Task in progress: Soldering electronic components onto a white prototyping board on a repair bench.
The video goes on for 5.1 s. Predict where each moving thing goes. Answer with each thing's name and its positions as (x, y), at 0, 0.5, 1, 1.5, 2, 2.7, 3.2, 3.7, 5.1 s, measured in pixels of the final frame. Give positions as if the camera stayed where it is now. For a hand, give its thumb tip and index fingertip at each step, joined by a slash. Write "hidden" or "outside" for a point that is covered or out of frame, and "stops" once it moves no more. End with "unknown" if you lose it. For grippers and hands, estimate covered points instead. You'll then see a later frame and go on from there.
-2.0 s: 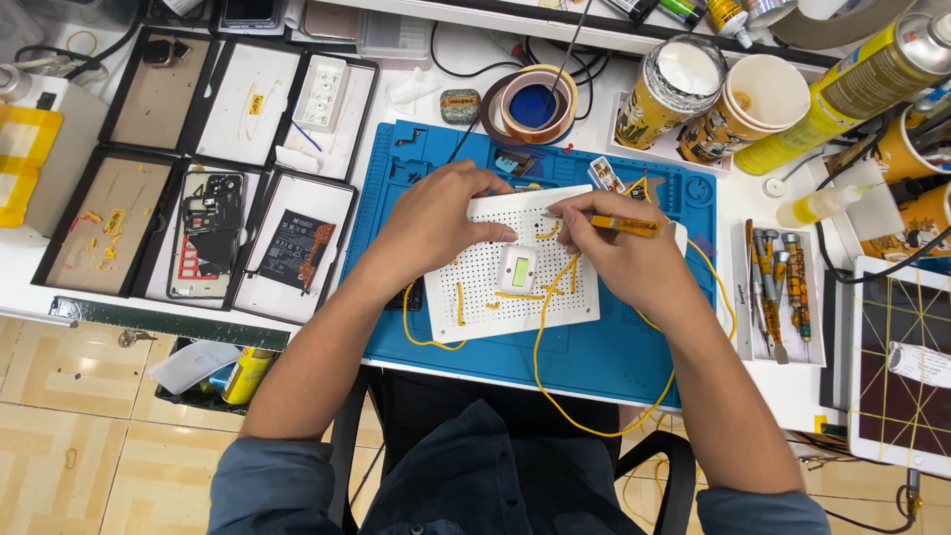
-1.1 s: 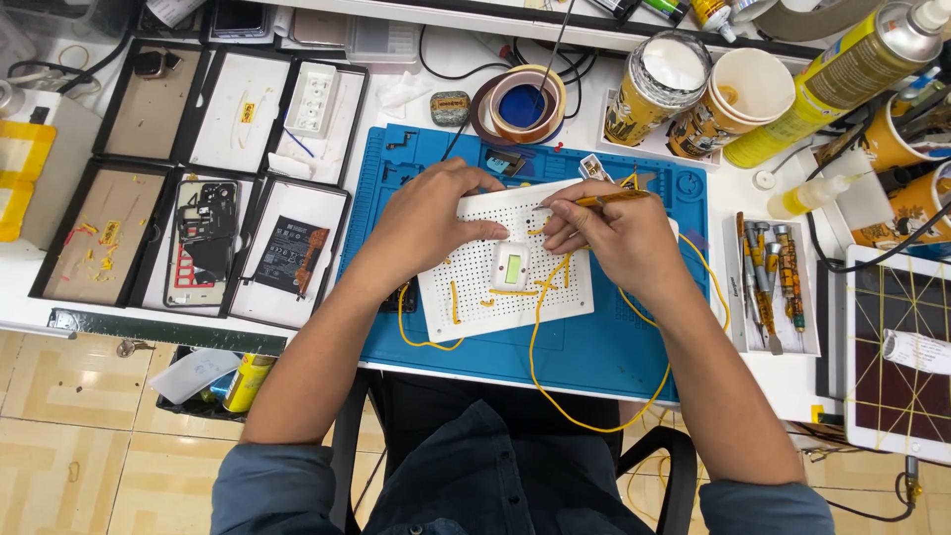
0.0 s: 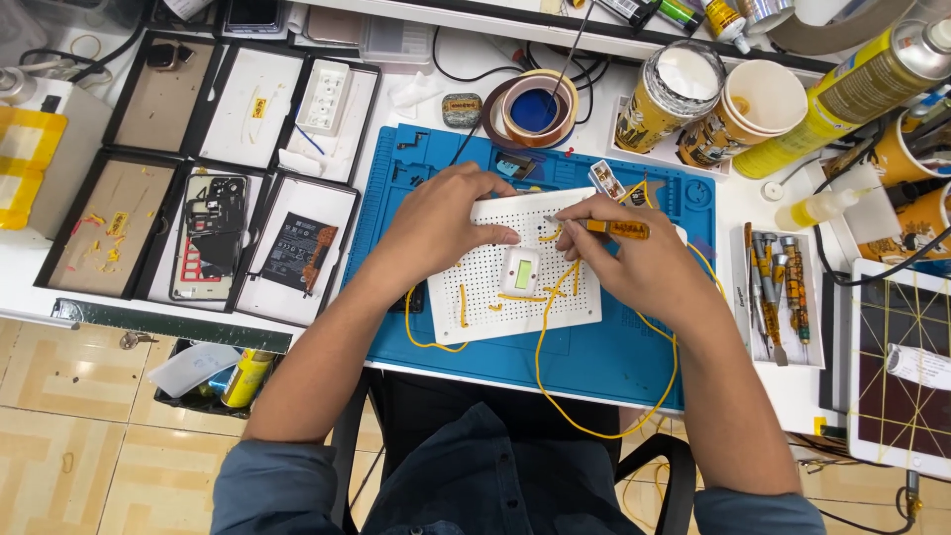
orange-handled craft knife: (606, 226) (599, 236) (577, 228) (573, 219) (595, 224) (596, 190) (580, 188) (606, 201) (661, 166)
left hand: (512, 240)/(506, 195) (511, 240)/(505, 195) (513, 241)/(507, 195) (513, 240)/(507, 195) (511, 239)/(507, 195) (511, 238)/(509, 195) (510, 236)/(507, 196) (511, 239)/(508, 199) (535, 221)/(522, 205)
right hand: (573, 226)/(556, 216) (576, 233)/(549, 221) (569, 228)/(541, 223) (557, 221)/(542, 226) (561, 221)/(548, 215) (562, 210)/(550, 210) (555, 212)/(540, 218) (568, 212)/(557, 222) (618, 161)/(601, 175)

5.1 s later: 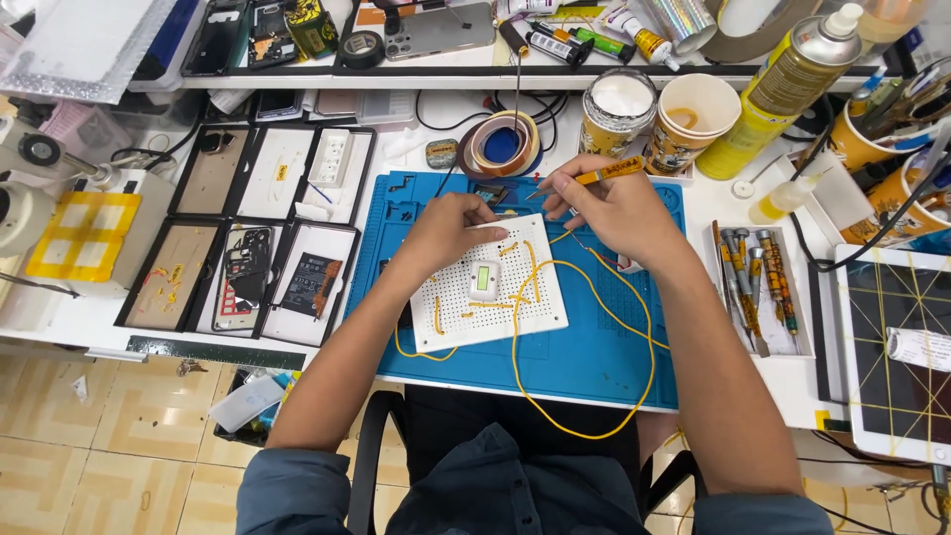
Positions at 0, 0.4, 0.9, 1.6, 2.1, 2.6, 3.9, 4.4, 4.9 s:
orange-handled craft knife: (594, 177) (598, 176) (583, 185) (547, 214) (548, 214) (556, 215) (554, 217) (548, 225) (545, 232)
left hand: (507, 239)/(497, 227) (500, 232)/(497, 224) (483, 213)/(482, 216) (443, 226)/(446, 206) (482, 256)/(468, 230) stops
right hand: (554, 177)/(546, 191) (555, 176)/(547, 190) (540, 191)/(535, 201) (518, 223)/(512, 232) (517, 225)/(511, 235) (516, 216)/(511, 225) (514, 220)/(512, 226) (510, 224)/(506, 228) (515, 233)/(501, 235)

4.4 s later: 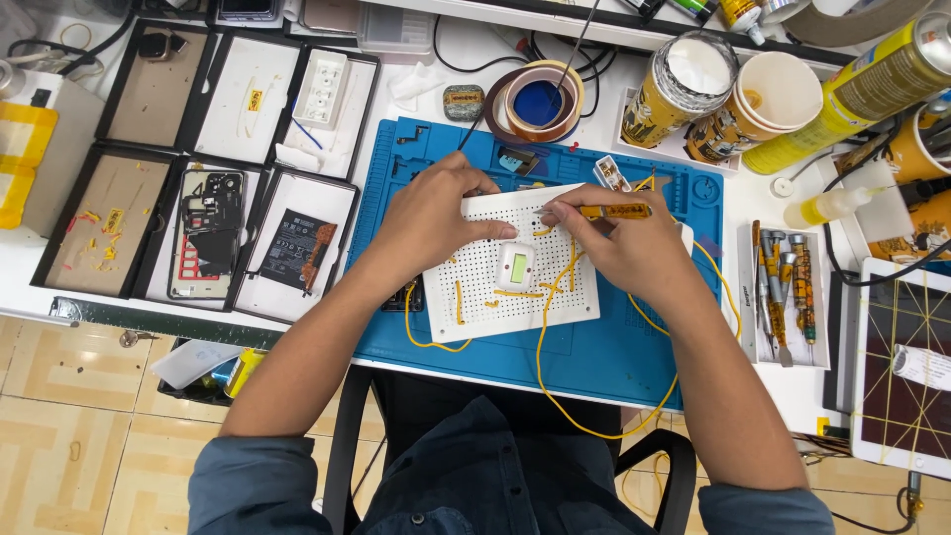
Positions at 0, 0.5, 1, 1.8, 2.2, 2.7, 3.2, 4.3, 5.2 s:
orange-handled craft knife: (600, 213) (597, 221) (593, 228) (604, 224) (599, 238) (592, 234) (597, 233) (590, 237) (612, 198)
right hand: (558, 207)/(548, 209) (560, 217)/(542, 217) (557, 225)/(536, 221) (567, 223)/(545, 216) (573, 233)/(544, 226) (573, 233)/(548, 229) (572, 236)/(546, 230) (548, 223)/(541, 203) (564, 201)/(553, 204)

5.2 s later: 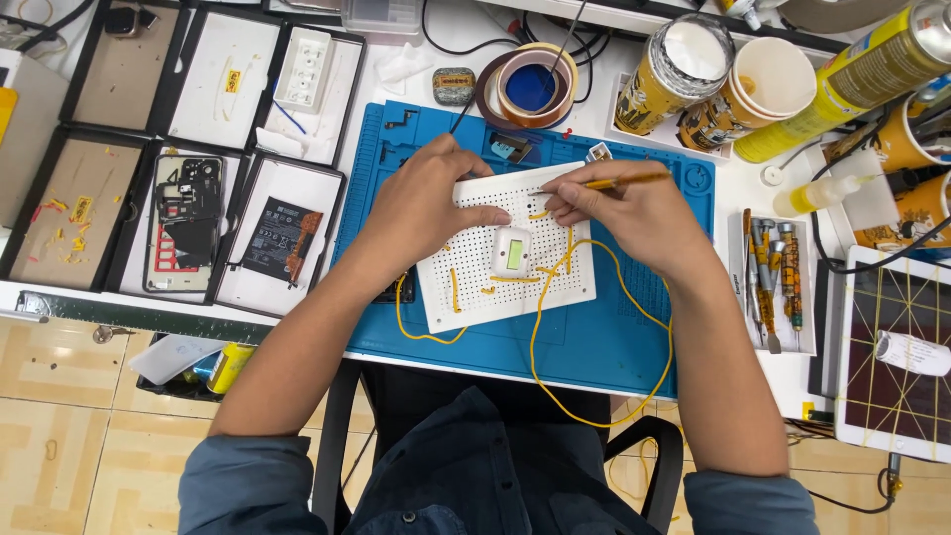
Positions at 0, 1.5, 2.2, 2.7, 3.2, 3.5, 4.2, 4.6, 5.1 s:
orange-handled craft knife: (606, 184) (653, 148) (651, 146) (646, 153) (603, 177) (595, 184) (602, 182) (594, 190) (579, 209)
left hand: (501, 217)/(484, 178) (530, 203)/(512, 180) (515, 181)/(509, 183) (441, 204)/(436, 200) (466, 168)/(469, 149) (498, 221)/(492, 182) stops
right hand: (558, 188)/(545, 191) (611, 133)/(589, 149) (609, 134)/(587, 149) (603, 142)/(584, 156) (555, 180)/(547, 189) (550, 185)/(542, 197) (556, 180)/(545, 191) (550, 187)/(544, 195) (541, 194)/(534, 196)

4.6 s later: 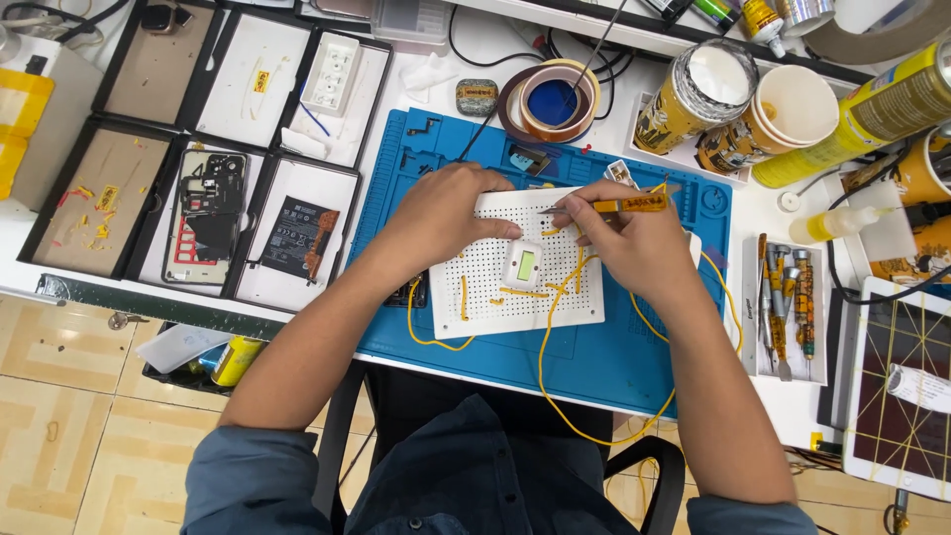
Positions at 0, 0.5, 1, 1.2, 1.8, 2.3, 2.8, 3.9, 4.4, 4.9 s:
orange-handled craft knife: (612, 207) (596, 225) (605, 222) (611, 209) (610, 209) (597, 231) (597, 239) (594, 225) (584, 249) (608, 230)
right hand: (569, 202)/(561, 209) (558, 208)/(551, 209) (565, 212)/(547, 214) (572, 198)/(554, 209) (566, 207)/(562, 220) (560, 223)/(552, 222) (565, 229)/(546, 226) (569, 223)/(551, 219) (573, 242)/(544, 230) (571, 224)/(562, 197)

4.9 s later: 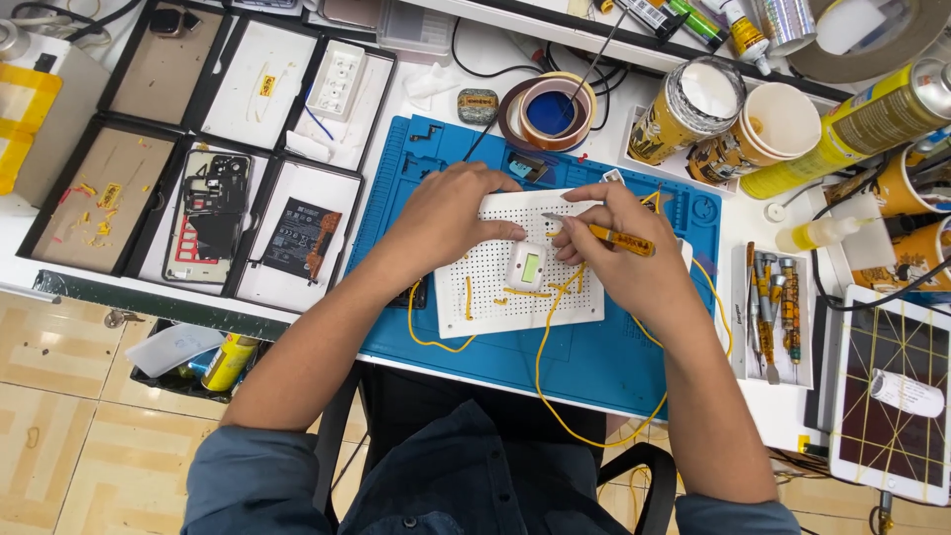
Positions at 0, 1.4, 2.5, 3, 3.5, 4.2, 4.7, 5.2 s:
orange-handled craft knife: (606, 235) (646, 206) (605, 213) (595, 217) (598, 216) (594, 230) (598, 217) (594, 227)
left hand: (519, 234)/(515, 189) (532, 213)/(522, 200) outside/(60, 183) (503, 222)/(500, 193) (502, 236)/(492, 200) (506, 240)/(500, 200) stops
right hand: (571, 228)/(562, 203) (607, 188)/(595, 207) (566, 204)/(560, 220) (561, 209)/(553, 222) (564, 207)/(554, 221) (566, 209)/(551, 222) (564, 209)/(556, 215) (564, 223)/(551, 224)

